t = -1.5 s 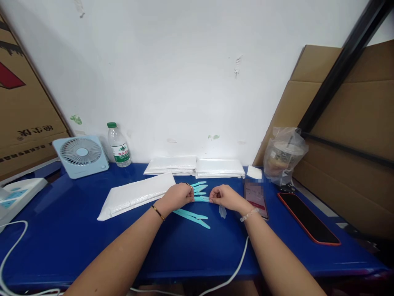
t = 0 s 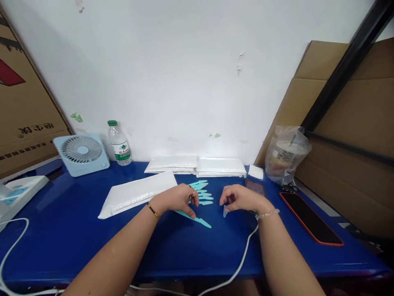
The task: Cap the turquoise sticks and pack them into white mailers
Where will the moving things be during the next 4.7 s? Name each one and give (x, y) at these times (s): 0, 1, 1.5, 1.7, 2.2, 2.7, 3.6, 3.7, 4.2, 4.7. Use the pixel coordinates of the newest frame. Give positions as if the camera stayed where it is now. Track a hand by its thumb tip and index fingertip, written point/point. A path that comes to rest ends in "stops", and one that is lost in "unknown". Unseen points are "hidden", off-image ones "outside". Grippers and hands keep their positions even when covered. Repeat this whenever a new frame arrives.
white bubble mailer: (138, 194) (138, 194) (138, 194) (138, 194) (138, 194) (138, 194) (157, 189) (160, 191) (180, 193) (183, 196)
bunch of turquoise sticks: (201, 193) (201, 195) (207, 201) (205, 203) (202, 219) (221, 252) (242, 214) (243, 215) (202, 285) (232, 286)
left hand: (197, 218)/(198, 207) (201, 211)/(198, 186) (201, 209)/(203, 203) (203, 207)/(204, 199) (217, 217)/(210, 224) outside/(215, 281) (152, 169)/(170, 169) (153, 170)/(172, 171) (173, 178)/(184, 181) unknown
right hand: (224, 211)/(220, 206) (216, 215)/(209, 183) (215, 208)/(208, 200) (213, 205)/(208, 199) (190, 204)/(192, 200) (211, 251)/(218, 257) (229, 196)/(225, 208) (229, 194)/(225, 206) (176, 259)/(168, 256) (185, 257)/(178, 256)

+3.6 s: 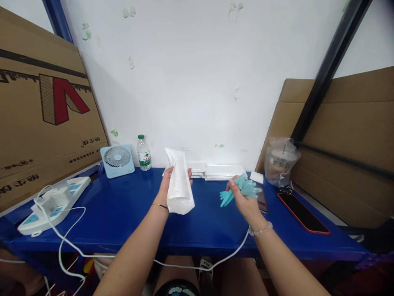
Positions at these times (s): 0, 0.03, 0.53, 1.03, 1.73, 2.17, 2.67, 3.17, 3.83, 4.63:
white bubble mailer: (179, 183) (182, 184) (196, 186) (198, 188) (203, 191) (209, 182) (208, 185) (197, 192) (225, 165) (225, 165)
bunch of turquoise sticks: (239, 190) (239, 189) (217, 219) (231, 208) (229, 209) (211, 176) hidden hidden hidden hidden
left hand: (177, 167)/(188, 169) (178, 168)/(190, 170) (191, 175)/(199, 177) unknown
right hand: (231, 180)/(229, 190) (231, 179)/(229, 188) (201, 211)/(196, 210) (208, 202)/(203, 205) (210, 201)/(209, 201) (210, 184)/(206, 172) (218, 197)/(217, 194) (212, 207)/(208, 200) (229, 164)/(229, 159) unknown

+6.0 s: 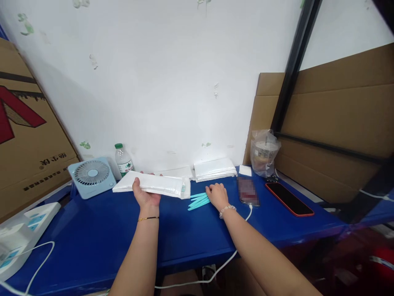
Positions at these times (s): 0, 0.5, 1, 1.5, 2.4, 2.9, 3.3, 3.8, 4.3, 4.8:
white bubble mailer: (154, 184) (160, 186) (162, 185) (161, 185) (145, 205) (142, 209) stops
bunch of turquoise sticks: (200, 201) (196, 204) (196, 204) (196, 204) (200, 199) (204, 201) (206, 206) stops
left hand: (138, 178)/(143, 174) (148, 180)/(151, 177) (152, 177)/(155, 174) (151, 178)/(154, 175) (160, 189)/(156, 182) (198, 199)/(198, 196) (199, 198)/(198, 200) (194, 195)/(194, 193) (198, 199)/(196, 199) (196, 197)/(195, 195)
right hand: (207, 186)/(210, 193) (189, 196)/(188, 192) (190, 193)/(191, 193) (190, 191)/(189, 193) (212, 196)/(209, 196) (211, 195)/(209, 193) (210, 197)/(210, 197) (212, 193)/(213, 193) (211, 200)/(212, 199) (215, 193)/(215, 193)

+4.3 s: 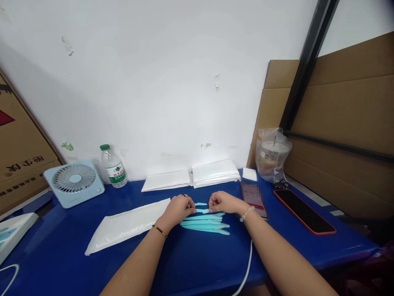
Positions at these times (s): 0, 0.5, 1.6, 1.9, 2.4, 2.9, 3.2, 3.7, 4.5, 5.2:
left hand: (195, 211)/(193, 210) (193, 208)/(192, 206) (200, 212)/(198, 211) (197, 208)/(196, 210) (193, 211)/(192, 206) (195, 208)/(195, 210) (197, 214)/(196, 200) (198, 210)/(198, 209) (196, 214)/(197, 203) (192, 210)/(193, 213)
right hand: (210, 212)/(211, 211) (215, 203)/(215, 203) (216, 218)/(217, 213) (213, 209)/(215, 206) (213, 223)/(214, 218) (211, 206)/(213, 206) (214, 211)/(216, 208) (211, 211)/(212, 210) (224, 221)/(221, 217) (222, 208)/(220, 208)

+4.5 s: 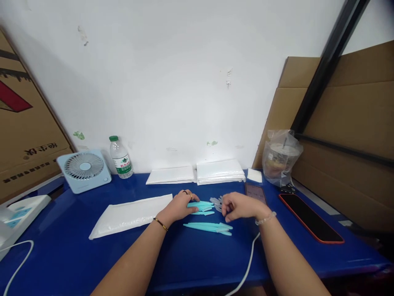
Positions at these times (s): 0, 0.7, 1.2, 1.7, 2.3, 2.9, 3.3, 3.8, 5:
turquoise stick: (208, 229) (208, 229) (208, 229) (208, 229) (202, 211) hidden hidden hidden hidden
left hand: (198, 210)/(199, 200) (195, 206)/(195, 209) (208, 217)/(206, 216) (197, 210)/(198, 203) (207, 212)/(207, 212) (198, 201)/(199, 204) (194, 201)/(195, 199) (196, 199)/(196, 199) (198, 199)/(195, 199)
right hand: (226, 220)/(224, 215) (225, 207)/(223, 207) (219, 224)/(218, 222) (218, 216)/(217, 209) (214, 220)/(213, 219) (220, 195)/(216, 197) (222, 215)/(220, 210) (217, 193)/(213, 191) (213, 189)/(213, 194)

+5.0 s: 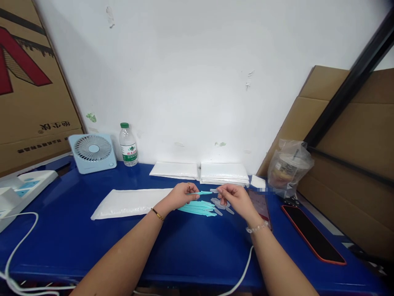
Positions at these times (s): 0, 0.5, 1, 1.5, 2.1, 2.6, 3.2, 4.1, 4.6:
left hand: (202, 196)/(198, 196) (203, 198)/(199, 198) (199, 203)/(197, 201) (198, 201)/(195, 202) (198, 195)/(195, 197) (200, 193)/(196, 195) (202, 191)/(197, 194) (196, 202)/(194, 204) (199, 198)/(196, 200)
right hand: (219, 189)/(217, 194) (214, 192)/(212, 197) (215, 193)/(215, 196) (221, 213)/(222, 211) (223, 196)/(220, 195) (224, 192)/(222, 188) (217, 186)/(218, 186) (215, 200)/(217, 200) (221, 198)/(219, 199)

